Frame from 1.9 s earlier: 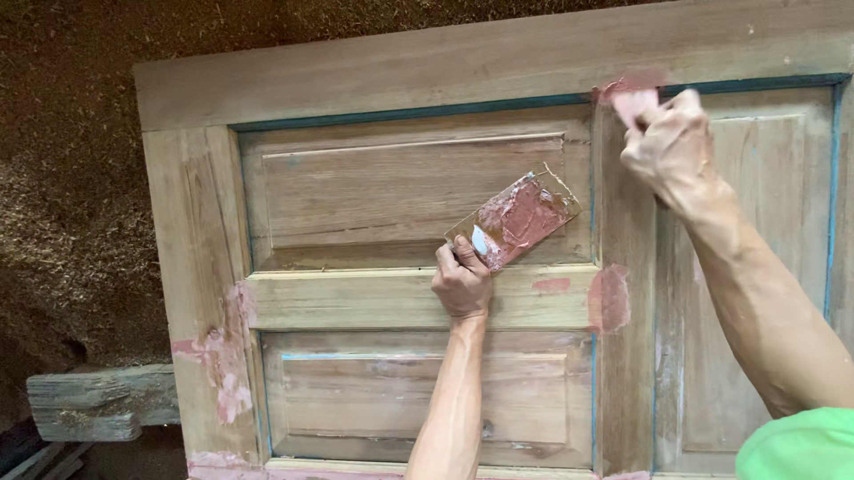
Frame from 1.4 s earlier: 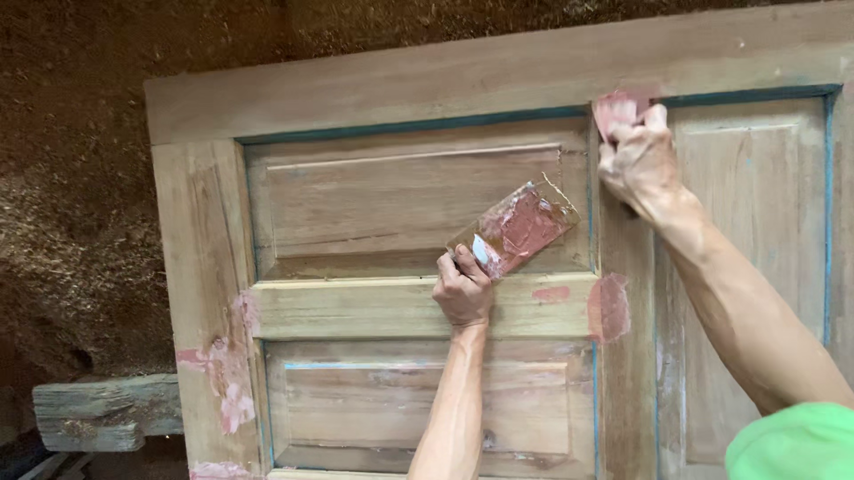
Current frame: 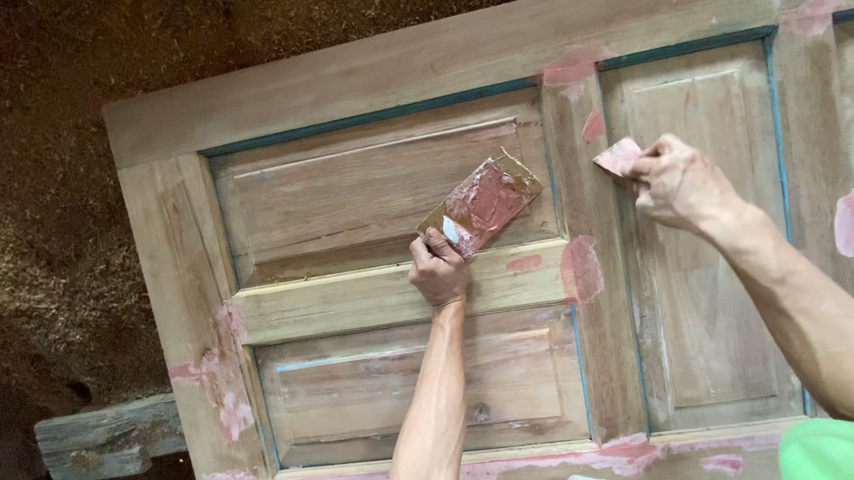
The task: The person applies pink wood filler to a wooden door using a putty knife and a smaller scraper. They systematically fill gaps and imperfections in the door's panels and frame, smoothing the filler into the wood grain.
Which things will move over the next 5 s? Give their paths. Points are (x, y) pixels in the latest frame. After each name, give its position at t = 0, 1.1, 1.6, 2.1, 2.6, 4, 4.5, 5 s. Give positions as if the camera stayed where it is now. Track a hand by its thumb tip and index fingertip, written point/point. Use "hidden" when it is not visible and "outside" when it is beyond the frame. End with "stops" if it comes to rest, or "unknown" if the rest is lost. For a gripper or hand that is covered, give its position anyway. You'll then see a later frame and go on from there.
small board with pink filler: (483, 204) (502, 259) (593, 357) (689, 337) (604, 314) (533, 263) (532, 264) (531, 272)
putty knife: (623, 160) (630, 375) (672, 472) (755, 420) (748, 366) (666, 194) (666, 200) (648, 145)
left hand: (432, 227)/(431, 237) (440, 270)/(450, 277) (527, 358)/(531, 362) (621, 336)/(613, 333) (548, 339)/(547, 335) (483, 299)/(482, 299) (484, 301)/(485, 303) (482, 309)/(483, 308)
right hand: (638, 180)/(623, 167) (639, 405)/(642, 388) outside (765, 448)/(768, 428) (768, 395)/(751, 377) (691, 210)/(673, 193) (693, 215)/(678, 205) (673, 165)/(658, 154)

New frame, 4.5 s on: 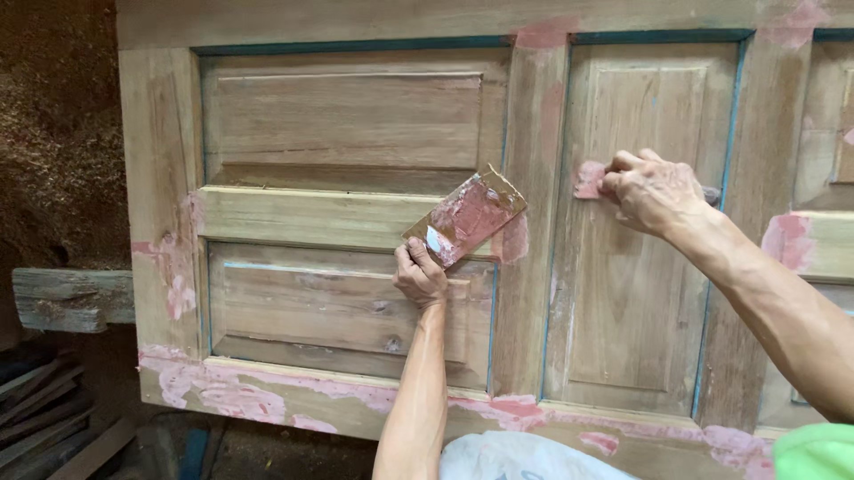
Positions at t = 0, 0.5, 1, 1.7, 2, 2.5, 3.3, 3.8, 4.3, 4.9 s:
small board with pink filler: (466, 217) (463, 224) (464, 202) (433, 298) (372, 332) (256, 360) (223, 342) (199, 258) (194, 265) (201, 266)
putty knife: (594, 183) (586, 126) (599, 192) (542, 334) (455, 386) (236, 401) (279, 334) (286, 255) (257, 253) (303, 264)
left hand: (413, 239)/(417, 244) (409, 244)/(414, 248) (414, 222)/(418, 222) (382, 345)/(410, 336) (318, 366)/(345, 352) (204, 360)/(231, 369) (160, 355)/(195, 353) (136, 279)/(174, 275) (134, 283)/(171, 283) (140, 283)/(175, 291)
right hand: (612, 200)/(604, 190) (603, 148)/(594, 136) (606, 205)/(610, 195) (544, 344)/(542, 323) (455, 398)/(457, 373) (251, 421)/(235, 405) (286, 355)/(283, 333) (277, 279)/(283, 264) (249, 268)/(253, 255) (296, 283)/(299, 265)

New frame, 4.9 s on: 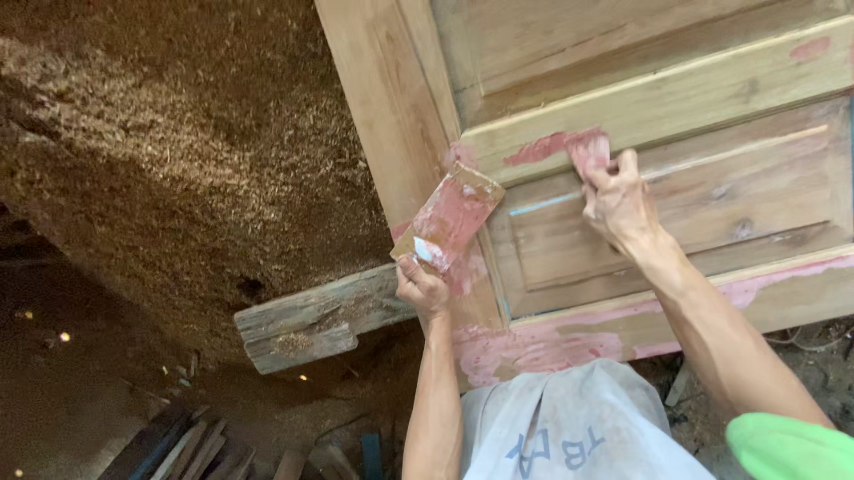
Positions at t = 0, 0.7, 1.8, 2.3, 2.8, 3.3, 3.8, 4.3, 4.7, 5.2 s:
small board with pink filler: (450, 217) (423, 225) (421, 246) (493, 244) (517, 251) (609, 206) (640, 198) (686, 185) (675, 188) (673, 184)
putty knife: (591, 156) (485, 202) (650, 207) (717, 210) (619, 241) (736, 247) (819, 279) (761, 300) (797, 282) (831, 201)
left hand: (403, 257)/(423, 259) (375, 274)/(403, 268) (376, 288)/(397, 285) (439, 272)/(459, 278) (465, 278)/(470, 263) (547, 207)/(555, 221) (585, 201)/(587, 219) (640, 175)/(636, 199) (633, 180)/(624, 201) (630, 183)/(616, 194)
right hand: (589, 180)/(584, 159) (488, 177)/(488, 186) (651, 226)/(650, 212) (717, 219)/(709, 240) (622, 232)/(616, 233) (731, 268)/(738, 249) (802, 286)/(823, 276) (755, 312)/(762, 309) (786, 290)/(791, 279) (838, 202)/(828, 188)

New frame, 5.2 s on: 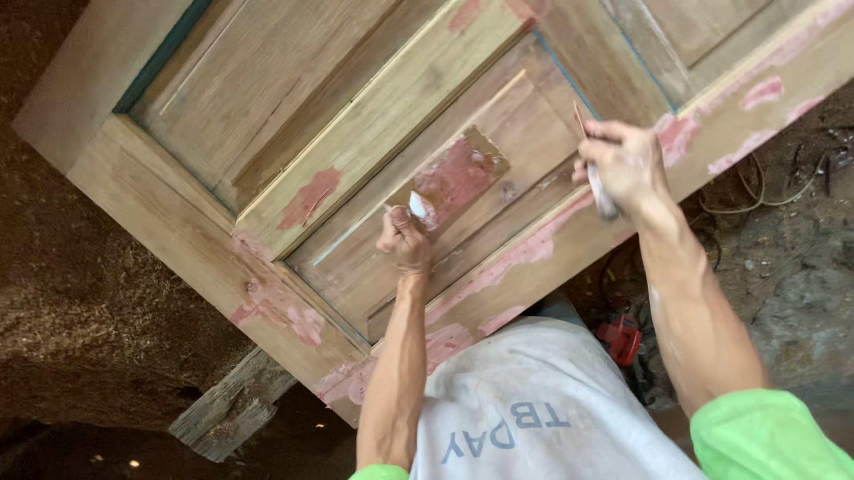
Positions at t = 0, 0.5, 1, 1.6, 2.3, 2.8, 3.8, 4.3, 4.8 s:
small board with pink filler: (451, 183) (452, 181) (450, 180) (451, 180) (451, 184) (452, 182) (449, 186) (440, 193) (340, 258)
putty knife: (587, 144) (574, 94) (565, 102) (550, 91) (554, 143) (563, 104) (585, 85) (508, 207) (510, 207)
left hand: (397, 207)/(407, 213) (408, 207)/(416, 216) (409, 207)/(417, 216) (408, 206)/(414, 219) (407, 206)/(415, 218) (406, 208)/(414, 217) (405, 211)/(413, 219) (396, 216)/(409, 223) (301, 312)/(328, 307)
right hand: (586, 146)/(585, 128) (566, 86)/(564, 91) (562, 100)/(565, 100) (546, 109)/(551, 97) (563, 156)/(553, 148) (577, 120)/(577, 110) (569, 83)/(564, 85) (519, 224)/(505, 209) (500, 202)/(503, 203)

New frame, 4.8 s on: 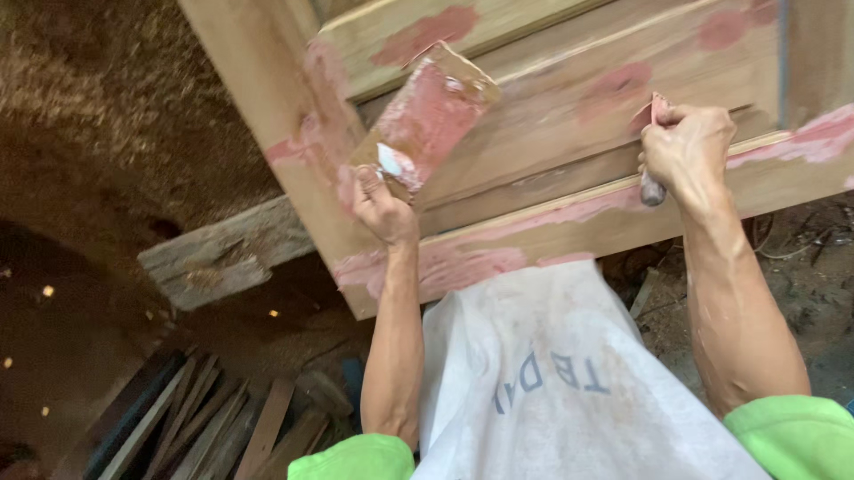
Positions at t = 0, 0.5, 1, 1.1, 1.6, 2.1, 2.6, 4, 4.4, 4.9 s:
small board with pink filler: (427, 120) (358, 142) (339, 168) (330, 170) (332, 164) (327, 157) (333, 149) (334, 156) stops
putty knife: (655, 125) (528, 162) (512, 159) (499, 137) (445, 81) (427, 95) (435, 20) (415, 53) (430, 53) (426, 50)
left hand: (360, 170)/(388, 176) (287, 203)/(313, 177) (280, 224)/(309, 195) (273, 228)/(303, 194) (279, 223)/(306, 193) (274, 215)/(304, 187) (282, 203)/(326, 192) (281, 211)/(317, 188) stops
right hand: (650, 115)/(646, 118) (530, 184)/(534, 163) (510, 168)/(507, 156) (501, 155)/(497, 140) (454, 104)/(445, 86) (429, 110)/(424, 101) (427, 16)/outside (419, 49)/(422, 35) (427, 46)/(429, 35) (429, 65)/(435, 35)

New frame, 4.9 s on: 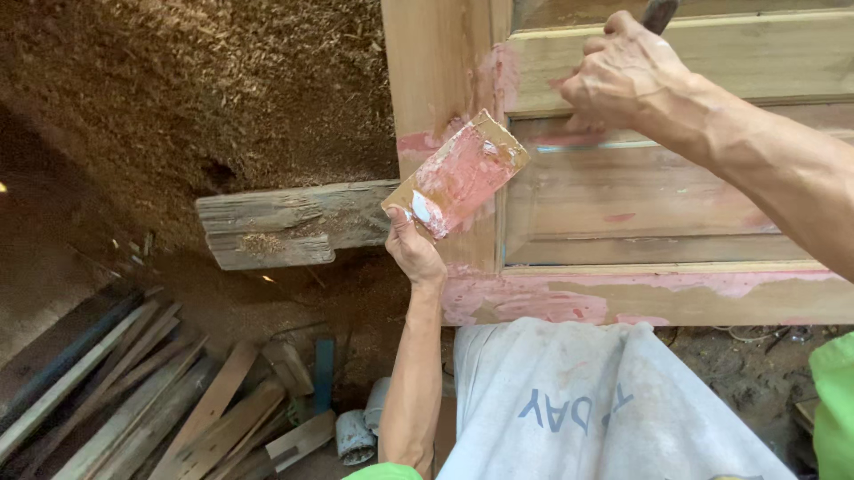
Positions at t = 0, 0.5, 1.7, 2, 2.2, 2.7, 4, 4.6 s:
small board with pink filler: (456, 176) (445, 176) (469, 169) (455, 170) (453, 175) (458, 176) (649, 287) (503, 167)
putty knife: (587, 117) (543, 117) (635, 111) (564, 159) (558, 155) (555, 153) (654, 363) (644, 209)
left hand: (389, 214)/(415, 193) (380, 220)/(406, 197) (403, 213)/(430, 190) (392, 220)/(418, 195) (391, 223)/(416, 195) (397, 219)/(425, 199) (548, 308)/(568, 286) (423, 195)/(458, 201)
right hand: (585, 131)/(603, 108) (556, 110)/(568, 102) (651, 105)/(650, 97) (589, 171)/(559, 156) (570, 177)/(561, 161) (556, 175)/(565, 150) (661, 396)/(666, 381) (646, 235)/(648, 206)

